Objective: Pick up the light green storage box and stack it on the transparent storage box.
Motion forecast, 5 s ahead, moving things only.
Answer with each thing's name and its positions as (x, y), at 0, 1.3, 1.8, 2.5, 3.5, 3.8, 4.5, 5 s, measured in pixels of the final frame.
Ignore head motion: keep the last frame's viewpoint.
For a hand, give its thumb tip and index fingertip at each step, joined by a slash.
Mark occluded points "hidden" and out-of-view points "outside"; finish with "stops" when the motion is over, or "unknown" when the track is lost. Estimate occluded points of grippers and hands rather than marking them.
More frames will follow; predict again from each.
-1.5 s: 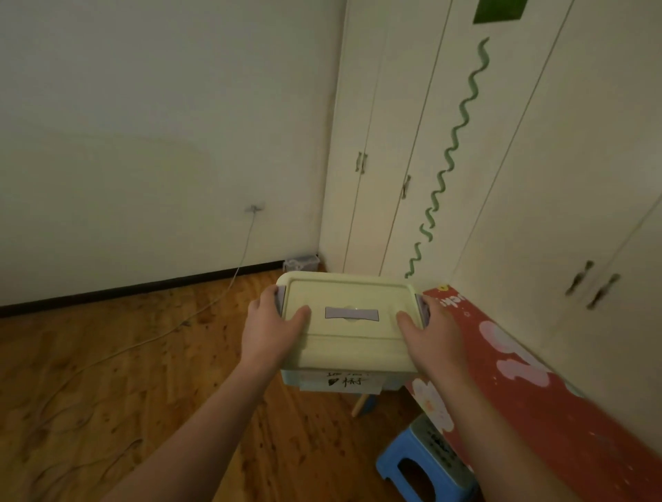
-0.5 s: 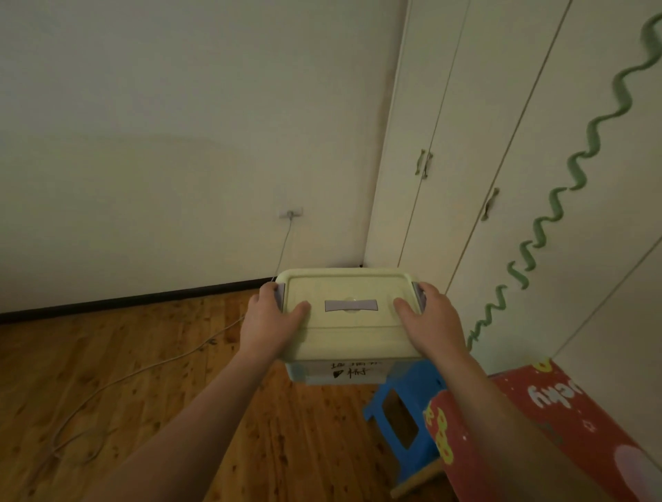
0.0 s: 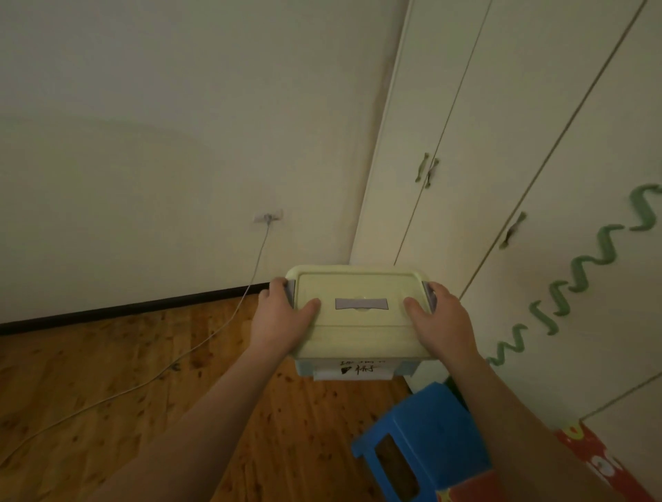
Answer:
light green storage box: (360, 319) (352, 199) (339, 187) (345, 189) (330, 251) (329, 260) stops
left hand: (317, 295)/(285, 276) (328, 196)/(313, 191) (319, 188)/(309, 182) (327, 190)/(318, 186) (316, 252)/(308, 248) (317, 262)/(309, 258) stops
right hand: (407, 296)/(427, 281) (374, 194)/(381, 190) (358, 187)/(364, 182) (361, 188)/(366, 182) (343, 250)/(346, 244) (342, 260)/(345, 253) stops

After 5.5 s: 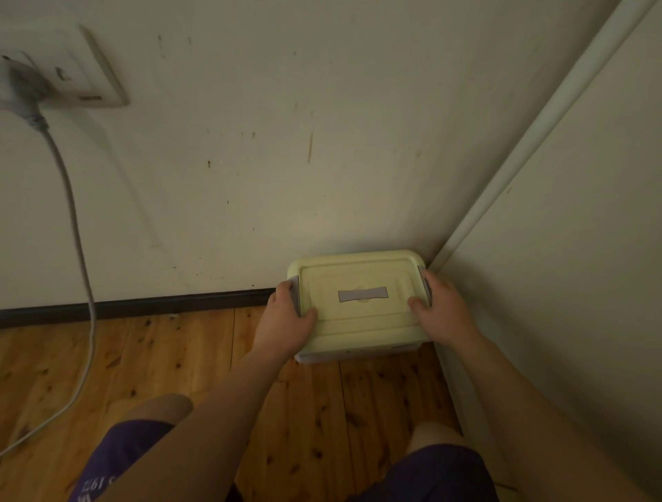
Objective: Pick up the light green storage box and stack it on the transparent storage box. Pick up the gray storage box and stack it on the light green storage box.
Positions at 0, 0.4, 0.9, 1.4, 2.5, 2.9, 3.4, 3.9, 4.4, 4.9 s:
left hand: (315, 306)/(290, 277) (320, 306)/(294, 275) (318, 307)/(294, 275) (319, 305)/(293, 272) (291, 181)/(251, 159) unknown
right hand: (410, 298)/(422, 268) (413, 293)/(425, 264) (412, 295)/(426, 266) (413, 293)/(426, 265) (466, 198)/(494, 180) unknown

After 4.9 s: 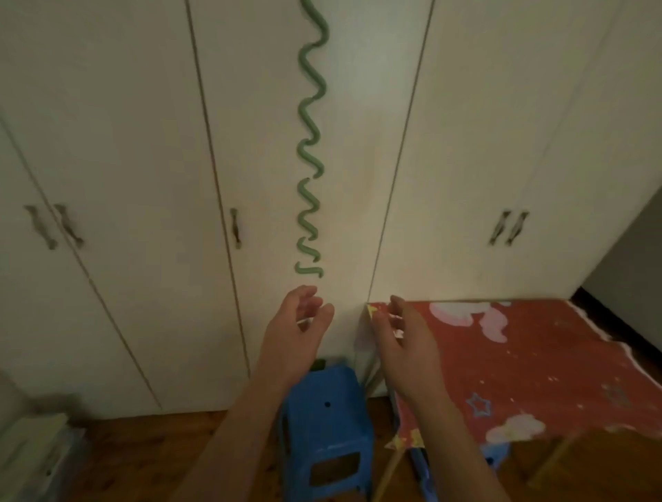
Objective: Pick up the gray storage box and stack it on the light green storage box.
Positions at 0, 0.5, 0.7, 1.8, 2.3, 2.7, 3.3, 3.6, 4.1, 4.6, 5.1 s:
left hand: (330, 305)/(320, 286) (602, 377)/(592, 351) outside outside outside outside outside outside outside (649, 387)/(635, 385) (621, 409)/(605, 409)
right hand: (381, 311)/(394, 292) outside outside outside outside outside outside outside outside outside (636, 390)/(633, 385)

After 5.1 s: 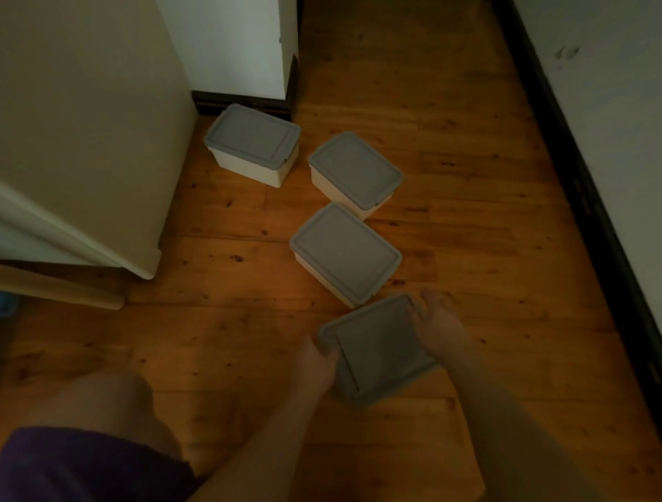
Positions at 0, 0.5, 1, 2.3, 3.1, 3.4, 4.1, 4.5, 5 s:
gray-lidded storage box: (380, 348) (375, 348) (364, 339) hidden hidden hidden hidden hidden hidden
left hand: (336, 344)/(316, 334) (340, 352)/(327, 337) (317, 333)/(308, 311) unknown
right hand: (411, 304)/(423, 292) (411, 317)/(420, 311) (410, 314)/(422, 299) unknown

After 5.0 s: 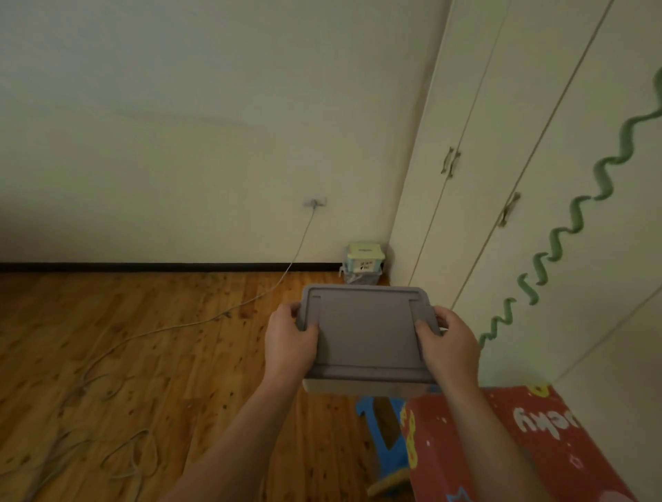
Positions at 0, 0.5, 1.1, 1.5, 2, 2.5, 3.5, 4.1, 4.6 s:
gray-lidded storage box: (368, 338) (356, 252) (366, 215) (376, 196) (375, 181) (374, 184) (370, 223) (366, 239) (365, 243)
left hand: (314, 319)/(299, 297) (318, 231)/(310, 220) (340, 196)/(334, 190) (351, 183)/(346, 178) (351, 169)/(352, 165) (355, 173)/(354, 171) (354, 214)/(355, 211) (353, 231)/(354, 227) (353, 236)/(353, 232)
right hand: (421, 317)/(426, 307) (391, 233)/(397, 228) (395, 199)/(399, 198) (398, 183)/(400, 181) (397, 170)/(398, 170) (389, 176)/(390, 174) (378, 219)/(383, 216) (375, 236)/(381, 231) (376, 239)/(381, 233)

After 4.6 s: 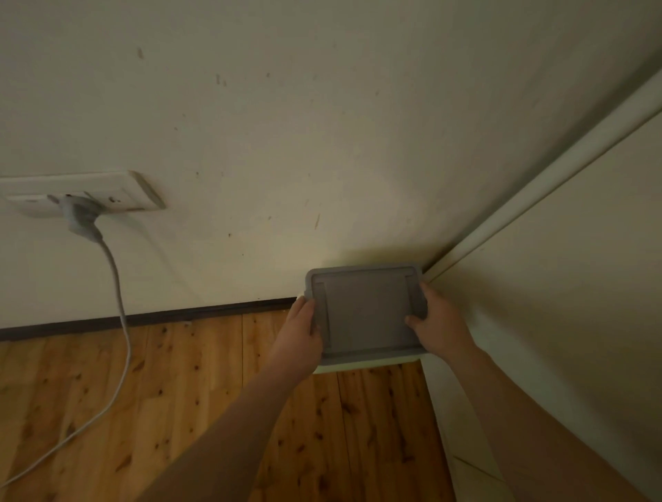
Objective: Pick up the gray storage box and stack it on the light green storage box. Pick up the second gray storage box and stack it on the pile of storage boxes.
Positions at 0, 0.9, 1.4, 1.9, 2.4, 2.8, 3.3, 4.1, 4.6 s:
gray-lidded storage box: (366, 314) (363, 314) (367, 313) (363, 314) (365, 313) (343, 322) stops
left hand: (319, 324)/(321, 294) (325, 334)/(317, 294) (328, 330)/(322, 291) (324, 340)/(315, 294) (316, 335)/(307, 301) (323, 312)/(281, 258) unknown
right hand: (404, 315)/(423, 277) (400, 320)/(419, 278) (402, 317)/(422, 278) (401, 321)/(418, 280) (425, 310)/(436, 286) (499, 283)/(508, 259) unknown

